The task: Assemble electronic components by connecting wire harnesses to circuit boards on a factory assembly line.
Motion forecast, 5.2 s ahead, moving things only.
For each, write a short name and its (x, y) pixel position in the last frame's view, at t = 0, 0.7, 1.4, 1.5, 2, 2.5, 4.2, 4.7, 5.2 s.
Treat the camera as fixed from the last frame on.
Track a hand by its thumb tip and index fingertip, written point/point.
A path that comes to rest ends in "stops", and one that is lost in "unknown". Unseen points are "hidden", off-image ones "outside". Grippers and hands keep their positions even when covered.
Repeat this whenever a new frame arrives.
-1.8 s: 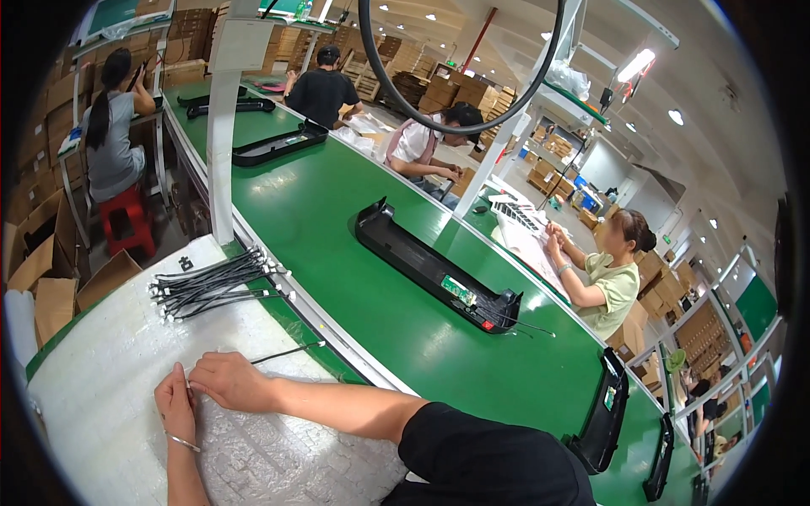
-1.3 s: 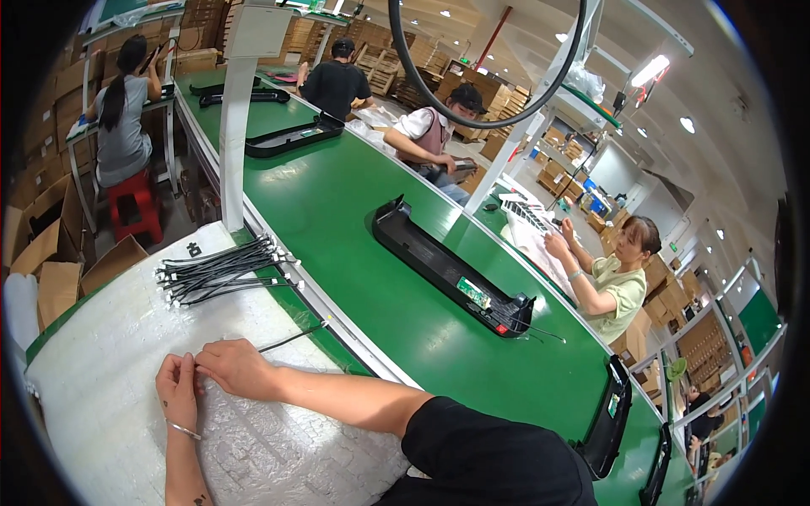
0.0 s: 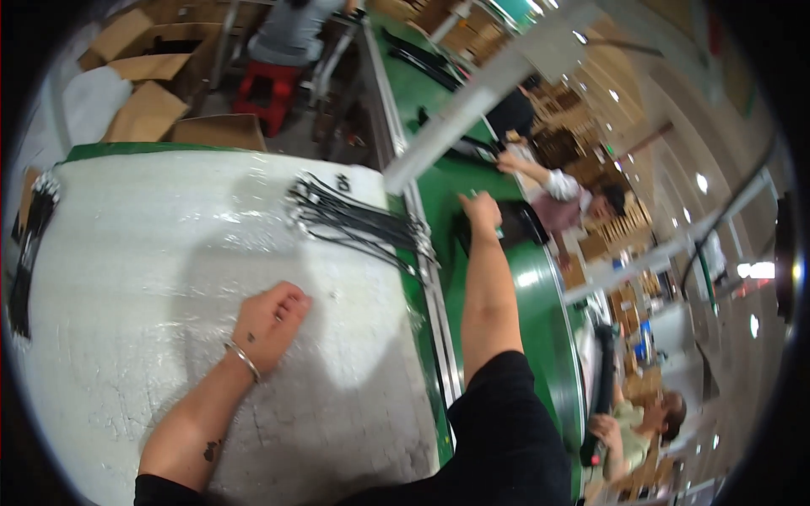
black cable with white connectors: hidden hidden (452, 446) (461, 452) (454, 440) (439, 415) (566, 415) stops
black plastic housing with circuit board: (509, 224) (532, 355) (221, 398) (221, 398) (221, 398) (244, 395) (524, 329) stops
black cable with white connectors: hidden hidden hidden hidden hidden hidden hidden (358, 265) (367, 282)
left hand: (300, 303)/(295, 306) (317, 318)/(316, 320) (355, 458)/(357, 461) (360, 448)/(362, 455) (337, 414)/(333, 414) (301, 438)/(317, 394) unknown
right hand: (456, 195)/(472, 198) (542, 401)/(546, 398) (380, 427)/(385, 425) (376, 424)/(380, 423) (355, 415)/(357, 412) (349, 420)/(350, 415) (468, 307)/(488, 289) (340, 257)/(342, 246) (303, 276)/(306, 270)

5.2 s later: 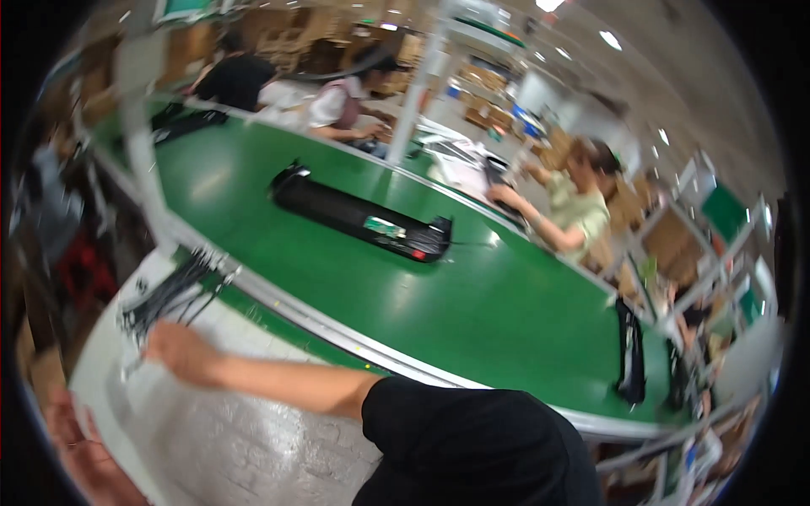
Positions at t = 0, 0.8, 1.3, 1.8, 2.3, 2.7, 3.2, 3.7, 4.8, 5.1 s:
black cable with white connectors: (190, 316) (208, 347) (217, 356) (218, 366) (217, 359) (222, 362) (221, 359) (221, 363) (218, 367) (214, 357)
right hand: (154, 355)/(154, 350) (170, 387)/(168, 380) (171, 390)/(170, 386) (172, 393)/(169, 390) (171, 389)/(170, 384) (177, 391)/(173, 382) (177, 392)/(173, 386) (173, 390)/(172, 381) (170, 399)/(173, 393) (165, 393)/(165, 386)

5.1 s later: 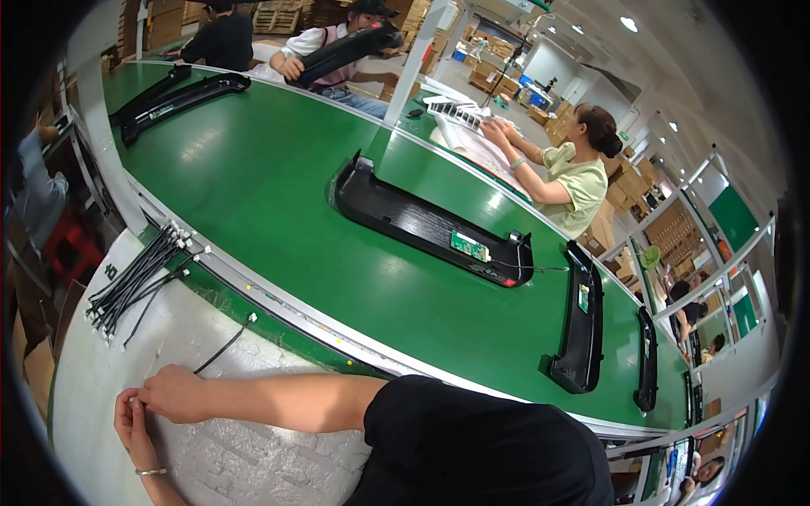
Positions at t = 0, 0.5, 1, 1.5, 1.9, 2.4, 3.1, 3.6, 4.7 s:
black cable with white connectors: (202, 367) (211, 368) hidden hidden hidden (320, 396) (287, 397) (319, 410) (282, 451)
black plastic housing with circuit board: (342, 53) (342, 53) (253, 158) (276, 151) (297, 257) (279, 474) (254, 458) (254, 458) (249, 499)
left hand: (134, 400)/(138, 395) (145, 397)/(150, 398) (149, 392)/(152, 395) (141, 402)/(145, 403) (126, 399)/(130, 393) outside/(279, 505) (248, 490)/(255, 485) (256, 496)/(258, 492) (269, 490)/(226, 453)
right hand: (156, 411)/(155, 403) (171, 401)/(162, 396) (216, 188)/(227, 181) (221, 173)/(230, 168) (279, 286)/(291, 272) (317, 453)/(306, 441) (251, 472)/(242, 458) (273, 487)/(266, 479) (287, 424)/(283, 419)

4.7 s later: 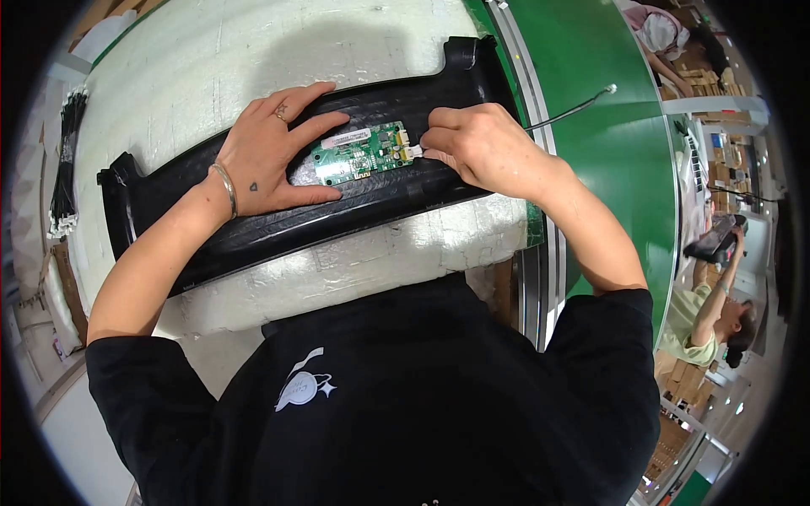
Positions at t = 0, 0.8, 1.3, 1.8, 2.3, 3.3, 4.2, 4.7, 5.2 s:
black cable with white connectors: (529, 128) (463, 84) (539, 124) (573, 146) (766, 251) (774, 223) stops
black plastic housing with circuit board: (310, 171) (308, 154) (353, 125) (433, 147) (697, 116) (752, 129) stops
black cable with white connectors: hidden hidden hidden hidden hidden outside (429, 73) (422, 75) (421, 69)
left hand: (331, 189)/(342, 117) (326, 190)/(340, 120) (321, 188)/(333, 115) (311, 174)/(333, 106) (314, 141)/(327, 91) (382, 54)/(379, 36) (323, 43)/(326, 36) stops
right hand: (436, 153)/(439, 147) (443, 158)/(451, 153) (434, 167)/(437, 158) (404, 218)/(419, 201) (615, 142)/(632, 145) outside (345, 52)/(351, 45) (339, 54)/(350, 52) (340, 57)/(349, 55)

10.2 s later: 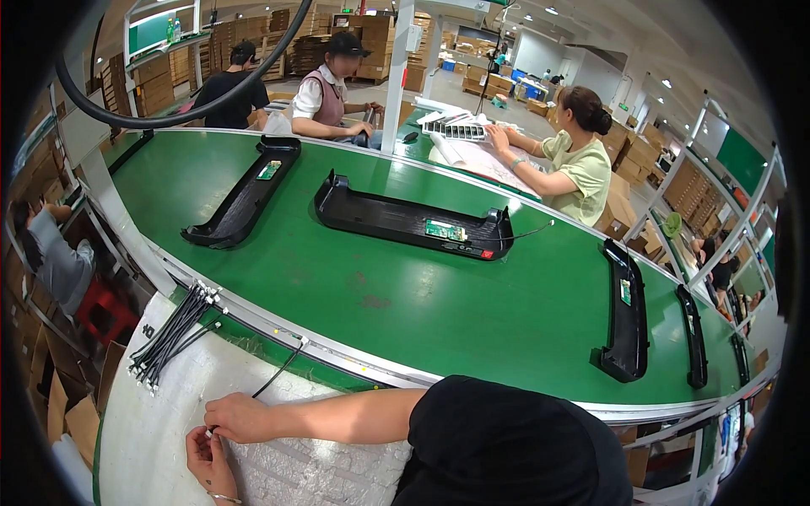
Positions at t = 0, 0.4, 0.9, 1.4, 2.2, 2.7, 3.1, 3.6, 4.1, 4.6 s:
left hand: (213, 435)/(206, 427) (211, 434)/(205, 427) (211, 431)/(207, 424) (211, 431)/(207, 425) (204, 430)/(204, 426) (205, 429)/(204, 424) (207, 428)/(206, 424) (205, 430)/(204, 425) (204, 430)/(203, 425) (184, 418)/(186, 413)

